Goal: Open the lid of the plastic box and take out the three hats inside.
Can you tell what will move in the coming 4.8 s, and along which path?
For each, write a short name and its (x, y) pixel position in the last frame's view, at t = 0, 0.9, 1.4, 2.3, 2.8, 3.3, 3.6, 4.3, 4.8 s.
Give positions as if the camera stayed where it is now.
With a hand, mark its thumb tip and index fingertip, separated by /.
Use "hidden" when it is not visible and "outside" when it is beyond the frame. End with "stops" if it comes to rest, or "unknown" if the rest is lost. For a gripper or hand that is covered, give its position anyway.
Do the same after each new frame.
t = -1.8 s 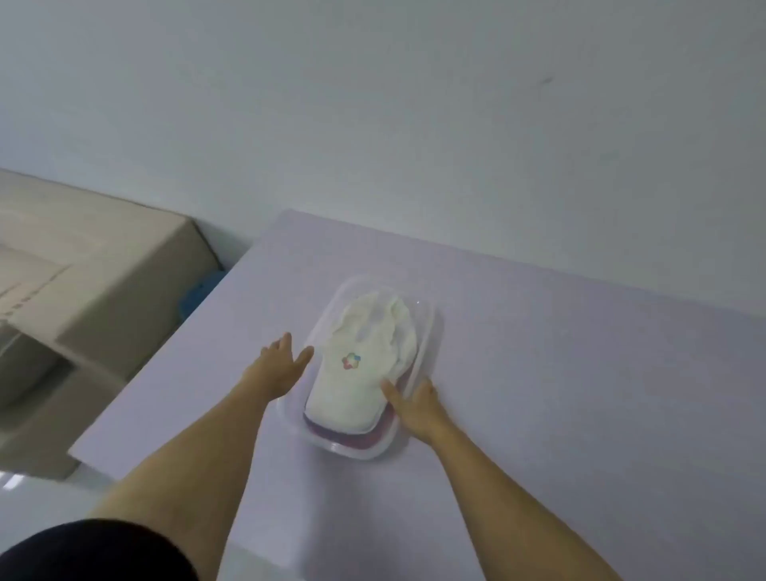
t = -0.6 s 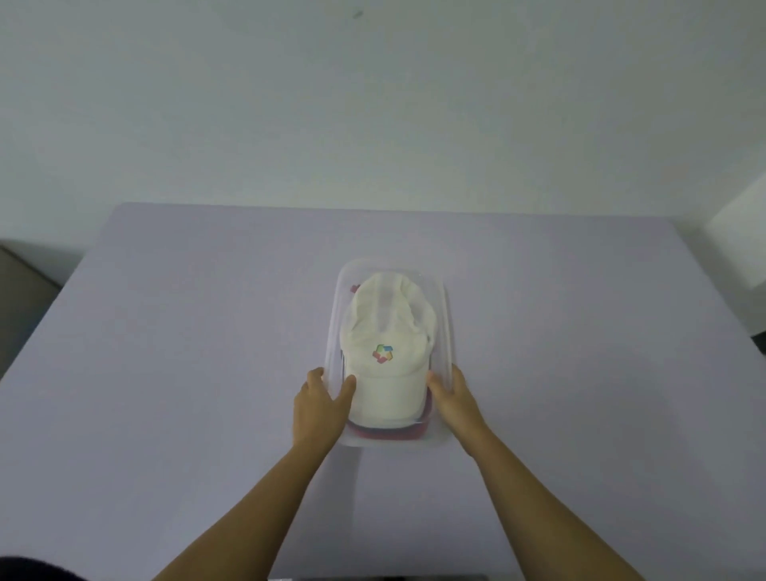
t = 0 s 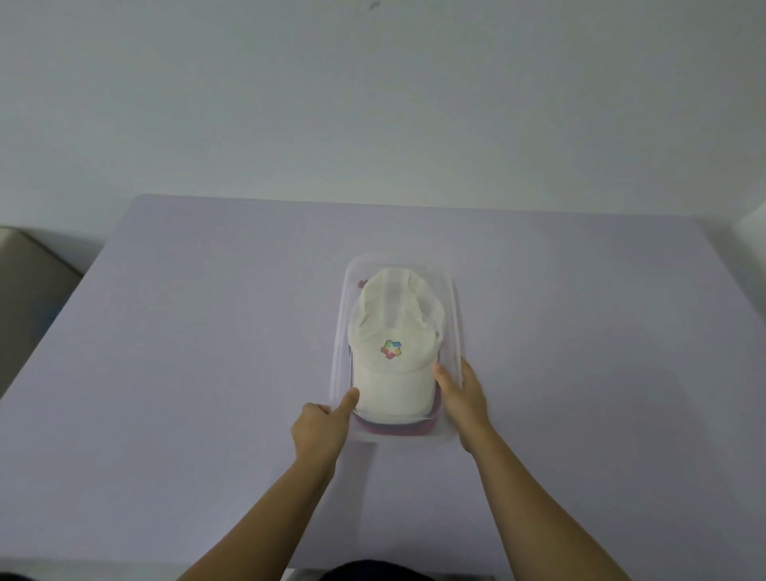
clear plastic lid: (396, 346) (402, 340) (258, 310) (286, 358) stops
white cap with colorful logo: (395, 346) (395, 345) (395, 345) (395, 345) (393, 342) (454, 257) (519, 290) (496, 271) (496, 271)
red cap with black patch: hidden hidden (391, 430) (391, 430) (391, 430) (391, 430) (391, 430) (391, 430) (397, 351)
left hand: (353, 388)/(332, 423) (354, 377)/(334, 369) (195, 370)/(191, 350) (242, 389)/(221, 368) (338, 361)/(327, 344) (339, 368)/(327, 345) (335, 366)/(327, 347) (337, 363)/(329, 346) (341, 361)/(332, 347)
right hand: (437, 361)/(454, 352) (482, 349)/(450, 353) (450, 383)/(461, 350) (438, 380)/(452, 339) (411, 424)/(382, 348) (488, 315)/(479, 264) (548, 356)/(520, 306) (442, 353)/(418, 316) (418, 428)/(389, 342)

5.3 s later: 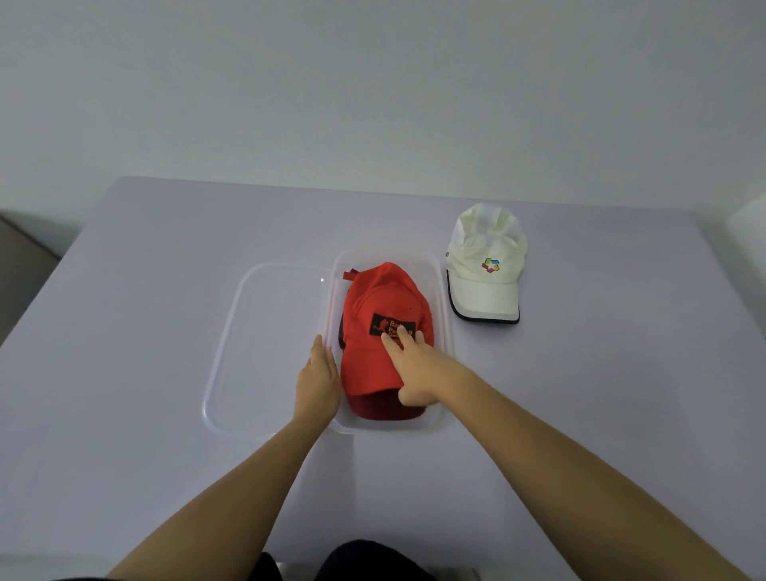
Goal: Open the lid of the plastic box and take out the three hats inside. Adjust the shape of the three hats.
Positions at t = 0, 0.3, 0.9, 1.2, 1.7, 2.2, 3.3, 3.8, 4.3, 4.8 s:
red cap with black patch: (387, 328) (411, 285) (586, 365) (586, 355) (593, 343) stops
dark gray cap with maroon brim: (385, 405) (385, 405) (385, 405) (385, 405) (385, 405) (390, 351) (573, 393) (565, 390) (548, 389) (548, 382)
left hand: (328, 350)/(317, 336) (327, 350)/(317, 335) (328, 348)/(315, 336) (329, 350)/(317, 337) (324, 350)/(312, 338) (330, 349)/(317, 337) (501, 358)/(498, 364) (513, 407)/(489, 372) (497, 448)/(505, 399) (514, 449)/(521, 396)
right hand: (408, 382)/(385, 328) (453, 348)/(432, 287) (633, 446)/(600, 382) (655, 435)/(614, 376) (519, 349)/(506, 319) (377, 343)/(407, 316) (538, 370)/(554, 337) (519, 370)/(535, 341) (565, 456)/(558, 394) (554, 456)/(553, 401)

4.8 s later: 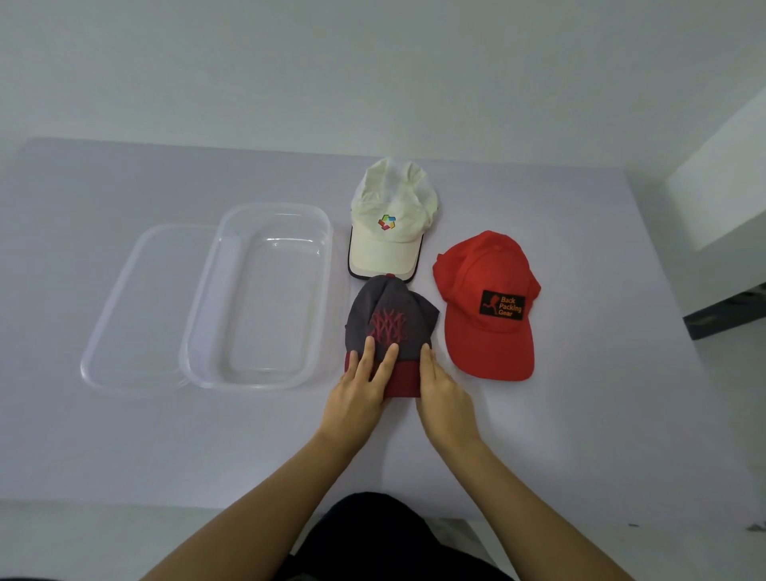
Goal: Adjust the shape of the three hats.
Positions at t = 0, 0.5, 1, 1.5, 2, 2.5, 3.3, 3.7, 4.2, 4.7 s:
dark gray cap with maroon brim: (389, 334) (391, 331) (398, 335) (399, 329) (400, 326) (393, 333) (390, 324) (390, 328) (399, 344) (400, 345)
left hand: (382, 404)/(387, 352) (391, 369)/(391, 337) (381, 373)/(391, 342) (368, 374)/(378, 326) (373, 373)/(396, 332) (364, 380)/(393, 344) (371, 376)/(371, 327) (363, 393)/(374, 336) (375, 286)/(386, 288) (387, 292)/(403, 280)
right hand: (422, 411)/(426, 358) (414, 373)/(415, 341) (426, 382)/(429, 336) (433, 379)/(433, 328) (425, 380)/(430, 327) (427, 384)/(415, 327) (410, 382)/(418, 324) (408, 386)/(401, 335) (433, 404)/(402, 363) (433, 313)/(425, 291)

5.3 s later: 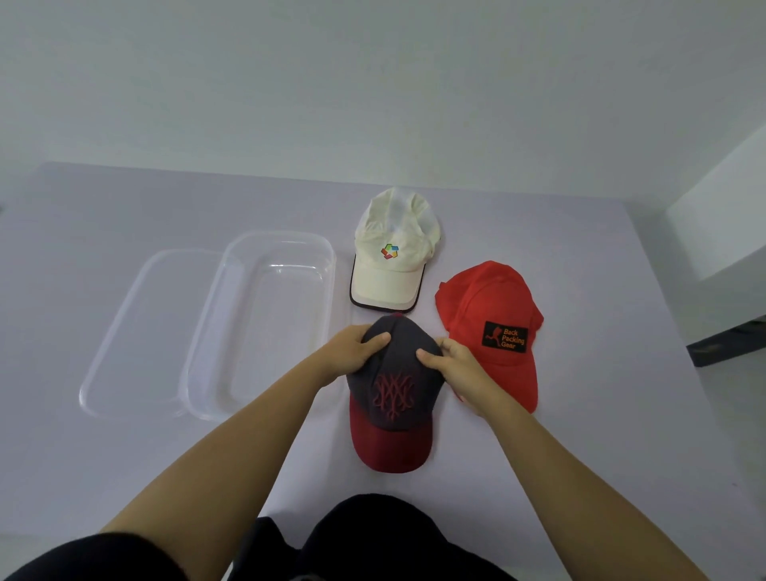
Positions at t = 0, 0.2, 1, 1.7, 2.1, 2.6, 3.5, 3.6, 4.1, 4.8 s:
red cap with black patch: (494, 332) (494, 332) (494, 332) (494, 332) (494, 332) (494, 332) (490, 341) (487, 352) (495, 366) (506, 368)
dark gray cap with maroon brim: (394, 389) (395, 386) (393, 382) (396, 383) (394, 387) (396, 384) (410, 387) stops
left hand: (393, 333)/(392, 342) (392, 333)/(387, 345) (368, 333)/(358, 339) (368, 327)/(369, 336) (367, 329)/(369, 335) (389, 386)/(355, 350) (468, 423)/(456, 373) (469, 418)/(457, 375) (497, 436)/(470, 381) (537, 427)/(508, 383)
right hand: (415, 352)/(415, 348) (423, 345)/(422, 348) (412, 338)/(426, 345) (430, 328)/(435, 338) (434, 331)/(438, 337) (413, 411)/(436, 365) (513, 413)/(530, 372) (517, 429)/(525, 388) (534, 433)/(546, 387) (530, 428)/(541, 386)

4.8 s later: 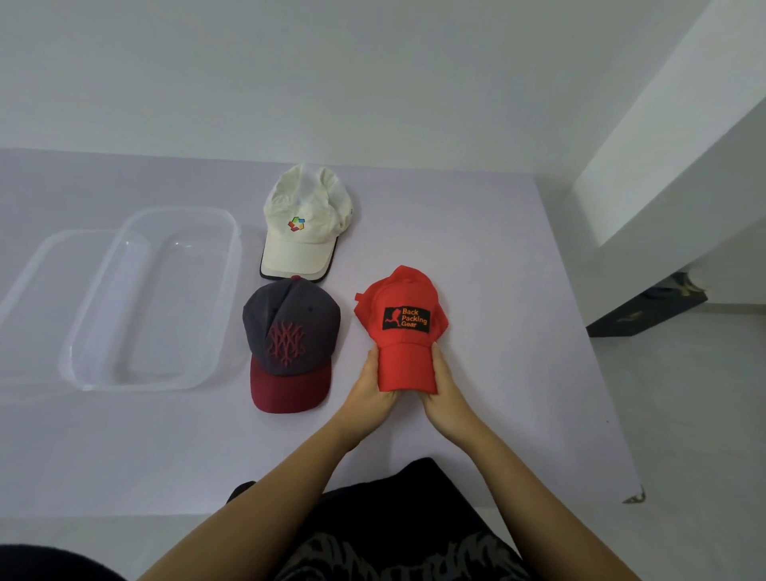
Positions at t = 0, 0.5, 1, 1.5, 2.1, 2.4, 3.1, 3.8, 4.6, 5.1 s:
red cap with black patch: (403, 327) (402, 328) (409, 315) (407, 313) (404, 311) (406, 317) (401, 305) (402, 320) (416, 344) (402, 349)
left hand: (411, 372)/(392, 336) (374, 381)/(365, 336) (394, 365)/(385, 329) (377, 368)/(387, 320) (396, 360)/(378, 319) (399, 368)/(384, 323) (405, 359)/(378, 312) (379, 270)/(390, 273) (386, 289)/(400, 292) (381, 302)/(387, 308)
right hand: (415, 377)/(430, 340) (430, 383)/(439, 341) (428, 364)/(424, 336) (432, 367)/(441, 323) (424, 365)/(440, 319) (431, 376)/(435, 328) (427, 367)/(433, 317) (430, 382)/(419, 338) (434, 320)/(419, 308) (420, 331)/(422, 321)

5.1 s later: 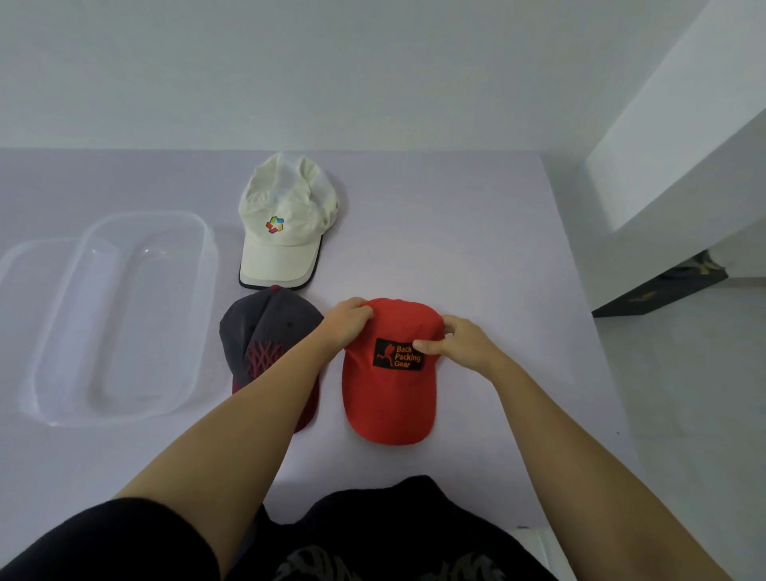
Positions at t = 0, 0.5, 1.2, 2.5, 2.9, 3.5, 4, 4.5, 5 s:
white cap with colorful logo: (285, 222) (285, 222) (285, 222) (285, 213) (287, 205) (310, 194) (318, 194) (324, 184) (327, 180)
red cap with black patch: (393, 367) (398, 358) (396, 364) (375, 370) stops
left hand: (369, 313)/(375, 319) (361, 304)/(367, 316) (361, 298)/(363, 312) (248, 256)/(255, 245) (279, 271)/(264, 229) (291, 251)/(293, 242) (297, 243)/(298, 208) (299, 234)/(292, 195) (313, 231)/(307, 195)
right hand: (412, 346)/(415, 331) (409, 317)/(418, 320) (406, 303)/(406, 312) (305, 281)/(304, 231) (311, 265)/(316, 230) (334, 237)/(331, 199) (346, 242)/(334, 199) (355, 238)/(354, 188) (345, 231)/(360, 183)

